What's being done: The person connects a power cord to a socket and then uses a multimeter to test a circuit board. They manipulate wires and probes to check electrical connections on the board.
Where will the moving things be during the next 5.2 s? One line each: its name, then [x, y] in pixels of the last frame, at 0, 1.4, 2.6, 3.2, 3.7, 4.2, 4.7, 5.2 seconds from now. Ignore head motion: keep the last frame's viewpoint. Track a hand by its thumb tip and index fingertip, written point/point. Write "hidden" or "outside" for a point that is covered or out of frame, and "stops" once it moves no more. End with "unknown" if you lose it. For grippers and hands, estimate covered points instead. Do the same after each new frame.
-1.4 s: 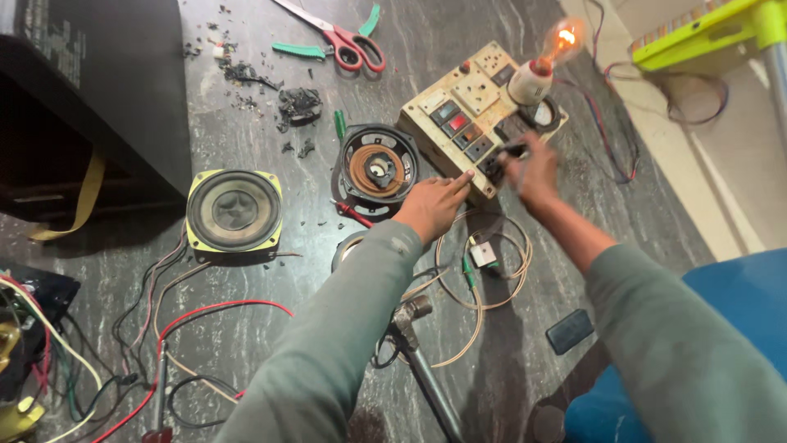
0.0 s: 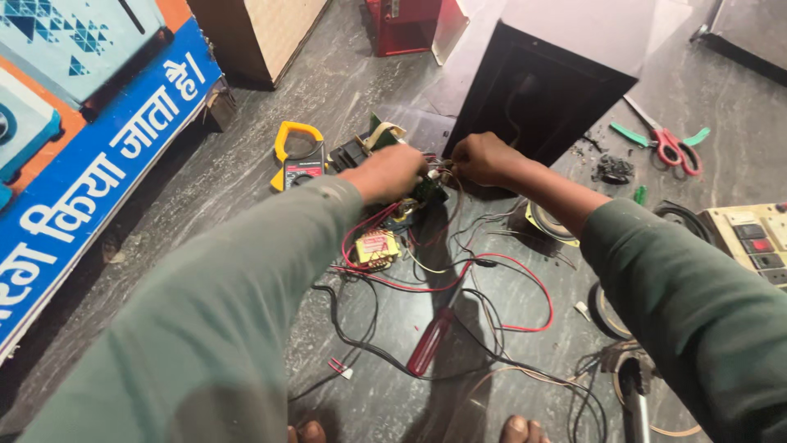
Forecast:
white connector with thin wires: [445, 164] hidden [439, 178] [492, 209] [501, 206] [512, 192] [492, 187] [508, 193]
left hand: [413, 178]/[420, 174] [421, 164]/[426, 163] [439, 188]/[428, 170] [428, 184]/[420, 179] [490, 214]/[476, 197] [511, 194]/[510, 189] [503, 189]/[492, 186] [518, 204]/[516, 195]
right hand: [454, 170]/[453, 164] [432, 176]/[439, 173] [462, 172]/[465, 168] [498, 213]/[492, 211] [501, 208]/[497, 204] [512, 201]/[512, 191] [518, 217]/[518, 225] [578, 303]/[558, 294]

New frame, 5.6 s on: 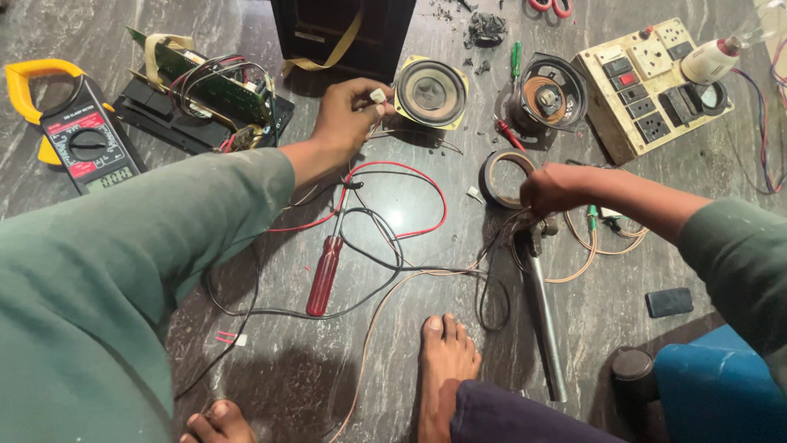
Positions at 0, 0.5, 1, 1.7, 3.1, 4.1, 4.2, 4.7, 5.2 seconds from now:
white connector with thin wires: [378, 96] [373, 108] [361, 106] [355, 103] [330, 126] hidden hidden [374, 149] [368, 131]
red test probe with black cable: [510, 135] [510, 135] [505, 146] [496, 162] [424, 185] stops
left hand: [386, 107]/[390, 95] [381, 122]/[377, 110] [365, 122]/[369, 110] [361, 115]/[362, 113] [330, 119]/[331, 108] [362, 196]/[363, 207] [381, 180]/[382, 189] [381, 155]/[378, 160] [377, 132]/[374, 140]
right hand: [533, 216]/[523, 206] [517, 191]/[509, 174] [476, 155]/[488, 137] [508, 154]/[515, 138] [418, 260]/[410, 255] [422, 189]/[431, 196] [418, 186]/[422, 194] [429, 179]/[419, 180] [424, 154]/[416, 152]

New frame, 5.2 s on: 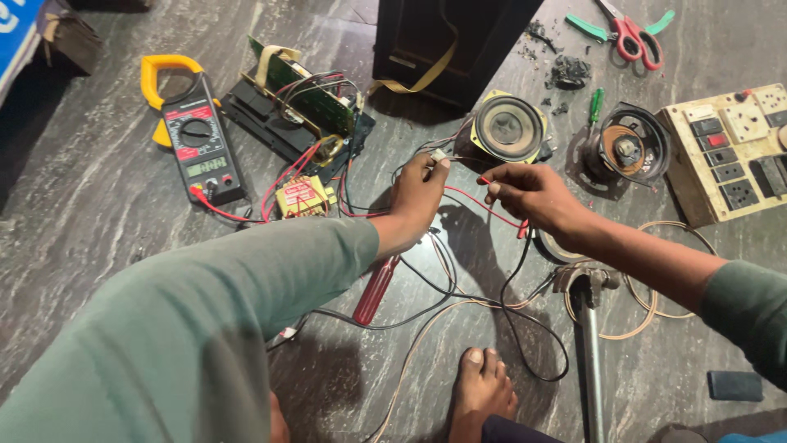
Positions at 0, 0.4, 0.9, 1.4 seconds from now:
white connector with thin wires: [438, 156] [441, 191] stops
red multimeter lead wire: [470, 197] [432, 163] [428, 153] [432, 154]
left hand: [447, 159]/[441, 166] [445, 204]/[437, 200] [442, 201]/[436, 196] [442, 201]/[431, 198]
right hand: [491, 187]/[481, 184] [469, 170]/[464, 161] [460, 186]/[455, 176] [460, 192]/[459, 180]

